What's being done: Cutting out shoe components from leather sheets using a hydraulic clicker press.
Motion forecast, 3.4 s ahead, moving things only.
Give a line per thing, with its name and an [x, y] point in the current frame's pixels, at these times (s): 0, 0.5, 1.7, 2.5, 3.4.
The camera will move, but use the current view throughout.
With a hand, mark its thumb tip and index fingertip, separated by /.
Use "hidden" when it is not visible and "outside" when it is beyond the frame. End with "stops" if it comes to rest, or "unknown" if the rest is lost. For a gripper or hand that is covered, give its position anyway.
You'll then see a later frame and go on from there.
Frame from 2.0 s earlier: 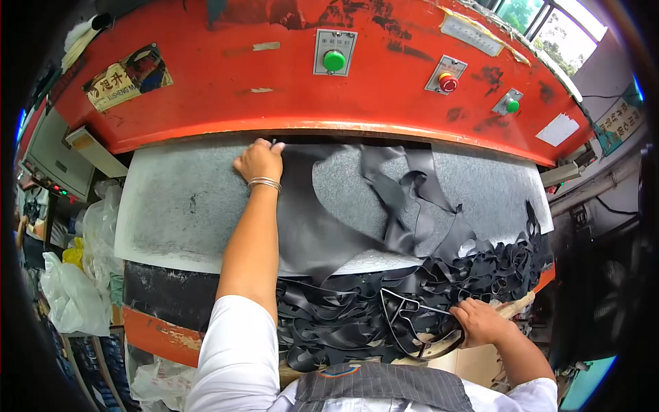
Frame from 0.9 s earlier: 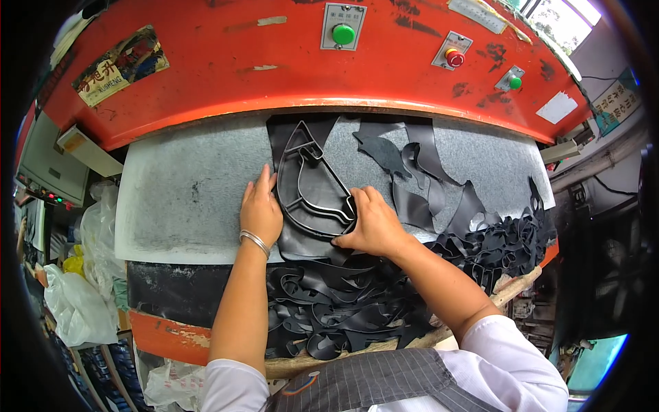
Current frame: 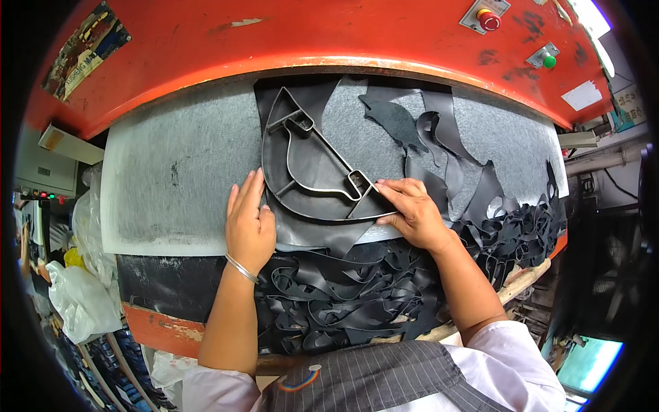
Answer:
large curved steel cutting die: [314, 165] [330, 180] hidden [355, 263] [572, 257]
black leather sheet: [350, 154] [350, 154] [350, 154] [350, 154] [346, 129]
sliding press table with cutting board: [329, 227] [329, 227] [329, 227] [352, 222] [349, 203]
left hand: [262, 208]/[257, 171] [262, 213]/[257, 173] [435, 380]/[399, 384] [358, 387]/[345, 389] [306, 241]/[290, 219]
right hand: [380, 223]/[376, 186] [384, 222]/[376, 190] [575, 264]/[589, 238] [425, 381]/[424, 355] [535, 262]/[534, 219]

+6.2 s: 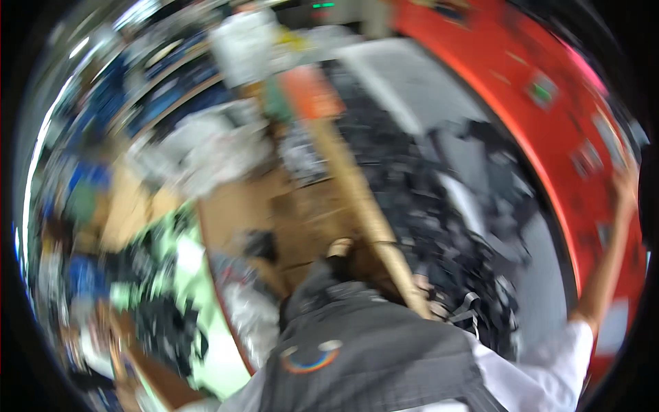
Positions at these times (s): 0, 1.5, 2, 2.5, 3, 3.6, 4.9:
small steel cutting die: hidden hidden [483, 323] [508, 344] [440, 120] [440, 123] hidden
black leather sheet: [489, 180] [490, 164] [495, 158] [494, 163] [492, 147] [496, 137] [496, 137]
sliding press table with cutting board: [432, 185] [432, 185] [432, 185] [432, 185] [432, 185] [432, 185] [456, 187]
left hand: [129, 296]/[127, 291] [433, 110]/[424, 107] [434, 97]/[426, 94] [432, 111]/[431, 105] [425, 117]/[434, 110] [425, 107]/[433, 99] [419, 130]/[413, 126]

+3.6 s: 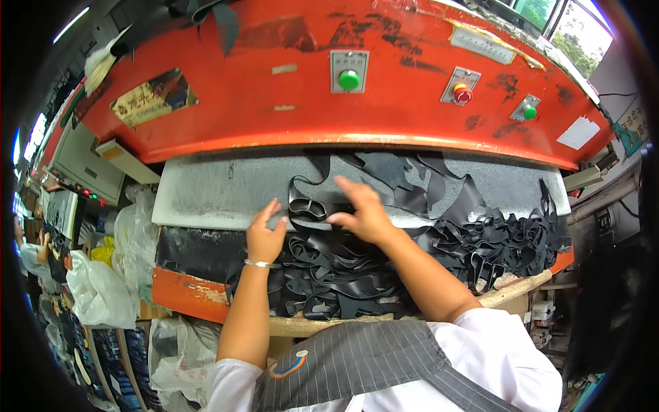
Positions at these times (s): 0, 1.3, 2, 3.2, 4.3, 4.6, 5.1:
small steel cutting die: [307, 210] hidden [344, 143] [392, 145] [390, 142] [389, 141] [414, 130]
black leather sheet: [376, 180] [376, 180] [376, 180] [384, 129] [395, 156] [395, 156] [380, 133]
sliding press table with cutting board: [355, 221] [364, 198] [370, 202] [370, 202] [377, 205] [379, 203] [380, 200]
left hand: [280, 217]/[275, 201] [311, 252]/[303, 255] [350, 144]/[353, 140] [366, 126]/[362, 115] [388, 261]/[382, 261] [381, 259]/[376, 256] [380, 172]/[375, 153]
right hand: [337, 219]/[344, 180] [303, 188]/[306, 166] [314, 203]/[309, 176] [392, 171]/[397, 142] [401, 281]/[398, 256] [396, 254]/[397, 244] [414, 129]/[413, 126]

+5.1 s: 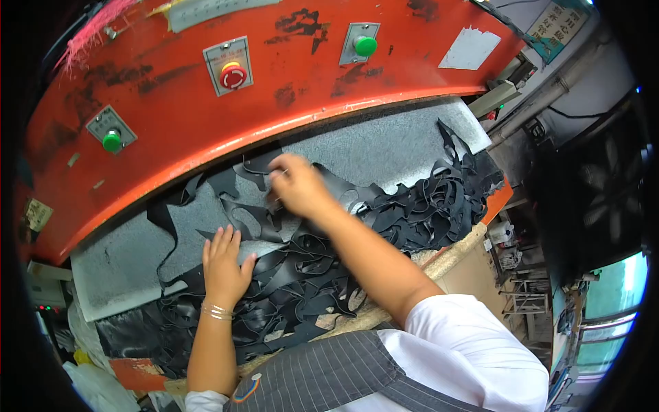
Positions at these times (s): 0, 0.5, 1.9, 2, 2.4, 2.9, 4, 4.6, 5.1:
small steel cutting die: [276, 181] [330, 191] hidden hidden hidden [333, 176] [374, 231] stops
black leather sheet: [237, 201] [259, 200] hidden hidden hidden [244, 221] [244, 194] [248, 201] [238, 192]
sliding press table with cutting board: [288, 227] [288, 227] [288, 227] [288, 227] [272, 222] [276, 227] stops
left hand: [253, 253]/[240, 230] [312, 212]/[300, 214] [221, 311]/[215, 319] [274, 343]/[265, 345] [294, 350]/[284, 345] [234, 300]/[217, 282] [225, 231]/[227, 207] [191, 241]/[201, 224] [171, 216]/[155, 218]
right hand: [276, 179]/[277, 170] [324, 182]/[332, 170] [376, 233]/[379, 226] [341, 318]/[346, 298] [333, 332]/[330, 317] [321, 192]/[344, 168] [367, 243]/[371, 220] stops

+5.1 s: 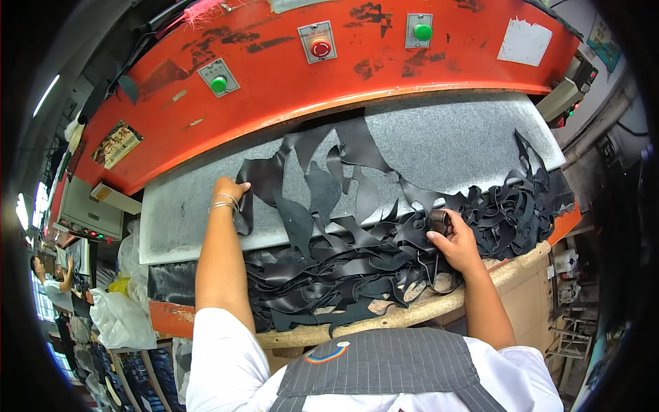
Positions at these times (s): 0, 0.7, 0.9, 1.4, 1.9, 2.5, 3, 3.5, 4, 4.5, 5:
small steel cutting die: [440, 221] [450, 215] [454, 219] [454, 214] [454, 220] [297, 223] [296, 201] [291, 201] [291, 201] [291, 201] [292, 196]
black leather sheet: [314, 173] [307, 171] [311, 172] [301, 166] [299, 180] [299, 180] [299, 180] [299, 180] [299, 180] [299, 180] [293, 198]
sliding press table with cutting board: [350, 216] [350, 216] [350, 216] [350, 216] [350, 216] [350, 216] [350, 216] [350, 216] [350, 216] [330, 227] [320, 241]
small cut leather pieces: hidden hidden hidden hidden [283, 241] [271, 272] [266, 305] [234, 233] [214, 232] [256, 335] [234, 231]
left hand: [246, 183]/[229, 184] [270, 208]/[254, 203] [228, 214]/[206, 205] [324, 197]/[314, 191] [293, 243]/[282, 227] [279, 276]/[274, 270] [271, 310]/[270, 306] [242, 235]/[242, 226] [222, 233]/[219, 230] [262, 332]/[254, 335] [237, 232]/[230, 228]
right hand: [430, 233]/[438, 212] [453, 214]/[456, 200] [454, 214]/[455, 202] [454, 214]/[458, 202] [450, 231]/[452, 218] [299, 236]/[301, 216] [302, 223]/[301, 186] [327, 171]/[349, 134] [449, 135]/[474, 116] [310, 350]/[299, 331] [288, 204]/[310, 186]

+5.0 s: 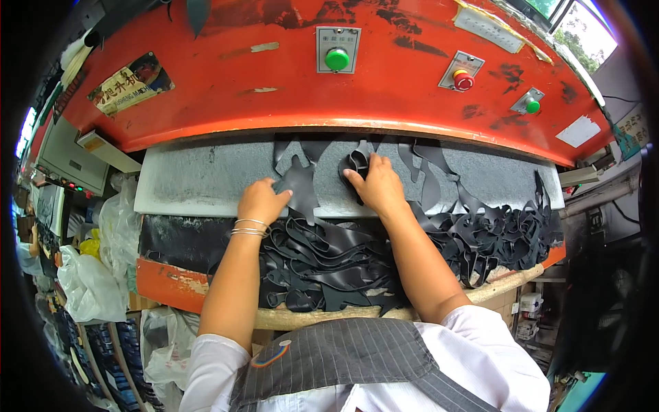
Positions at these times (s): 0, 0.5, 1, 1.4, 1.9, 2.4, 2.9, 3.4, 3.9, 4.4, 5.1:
small steel cutting die: [357, 164] [340, 161] [305, 164] hidden hidden hidden [309, 177] [439, 217] [442, 187] [442, 220] hidden
black leather sheet: [340, 165] [334, 160] [340, 161] [364, 193] [364, 193] [364, 193] [355, 131] [350, 140] [351, 145] stops
sliding press table with cutting board: [345, 211] [345, 211] [345, 211] [345, 211] [345, 211] [355, 205] [351, 197] stops
small cut leather pieces: [278, 186] [286, 179] [274, 176] [355, 155] [286, 296] [283, 305] [279, 160] [293, 201] [251, 159] [250, 182] [290, 258]
left hand: [284, 188]/[271, 182] [289, 184]/[281, 177] [284, 185]/[274, 177] [375, 153]/[365, 147] [300, 298]/[289, 293] [289, 304]/[281, 302] [287, 163]/[280, 153] [289, 214]/[289, 199] [260, 159]/[249, 156] [264, 183]/[256, 178] [303, 258]/[300, 255]
right hand: [351, 171]/[373, 159] [336, 168]/[347, 148] [299, 175]/[319, 150] [566, 138]/[566, 136] [496, 203]/[502, 186] [280, 182]/[304, 174] [319, 183]/[325, 165] [434, 223]/[445, 219] [439, 195]/[451, 189] [433, 232]/[449, 215] [414, 268]/[427, 247]

